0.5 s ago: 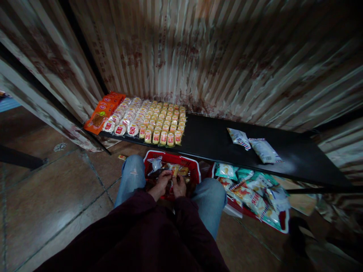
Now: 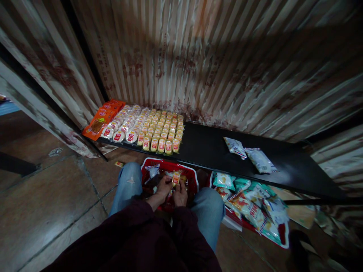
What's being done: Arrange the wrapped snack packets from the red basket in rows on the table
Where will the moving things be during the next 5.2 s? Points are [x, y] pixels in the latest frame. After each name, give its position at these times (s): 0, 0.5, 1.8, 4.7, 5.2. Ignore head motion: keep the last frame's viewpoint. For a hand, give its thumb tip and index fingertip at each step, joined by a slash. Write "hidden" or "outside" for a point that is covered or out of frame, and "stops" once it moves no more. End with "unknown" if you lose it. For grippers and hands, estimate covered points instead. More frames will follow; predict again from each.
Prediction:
small yellow snack packet with red label: [176, 178] [182, 169] [194, 140] hidden [186, 120]
left hand: [174, 185]/[172, 180] [178, 175]/[179, 171] [193, 146]/[194, 141] unknown
right hand: [178, 184]/[177, 180] [185, 175]/[185, 170] [195, 145]/[195, 143] unknown

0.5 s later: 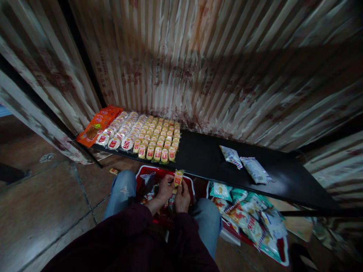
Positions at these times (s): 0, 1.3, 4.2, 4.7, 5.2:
small yellow snack packet with red label: [178, 178] [190, 149] hidden [182, 128] [182, 128]
left hand: [173, 185]/[175, 180] [189, 154]/[190, 150] unknown
right hand: [181, 185]/[180, 179] [191, 153]/[191, 151] unknown

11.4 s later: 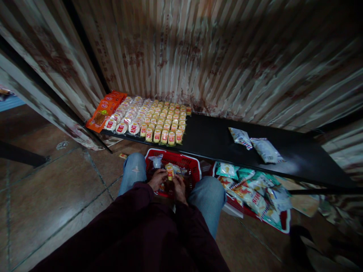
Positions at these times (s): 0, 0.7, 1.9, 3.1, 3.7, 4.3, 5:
small yellow snack packet with red label: [170, 174] [169, 173] [167, 173] [172, 173] [177, 165] [180, 165] [187, 158]
left hand: [169, 173]/[166, 172] [170, 171]/[169, 172] [167, 173]/[167, 172] [170, 173]/[168, 172] [176, 172]/[174, 169] [177, 171]/[178, 166] [180, 167]/[184, 160]
right hand: [173, 177]/[173, 176] [173, 177]/[172, 173] [172, 177]/[169, 175] [173, 177]/[175, 172] [180, 172]/[178, 169] [180, 171]/[181, 168] [189, 164]/[189, 160]

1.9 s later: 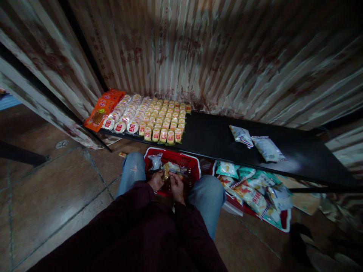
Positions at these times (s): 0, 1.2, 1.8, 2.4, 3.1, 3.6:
small yellow snack packet with red label: [166, 172] [172, 172] [176, 165] [179, 164] [186, 157] [193, 145]
left hand: [166, 172]/[166, 171] [169, 172]/[167, 171] [175, 172]/[174, 168] [176, 171]/[177, 165] [180, 167]/[183, 159] [187, 153]/[191, 147]
right hand: [171, 176]/[169, 174] [172, 176]/[174, 171] [179, 172]/[178, 168] [179, 170]/[180, 167] [189, 163]/[188, 159] [195, 151]/[193, 148]

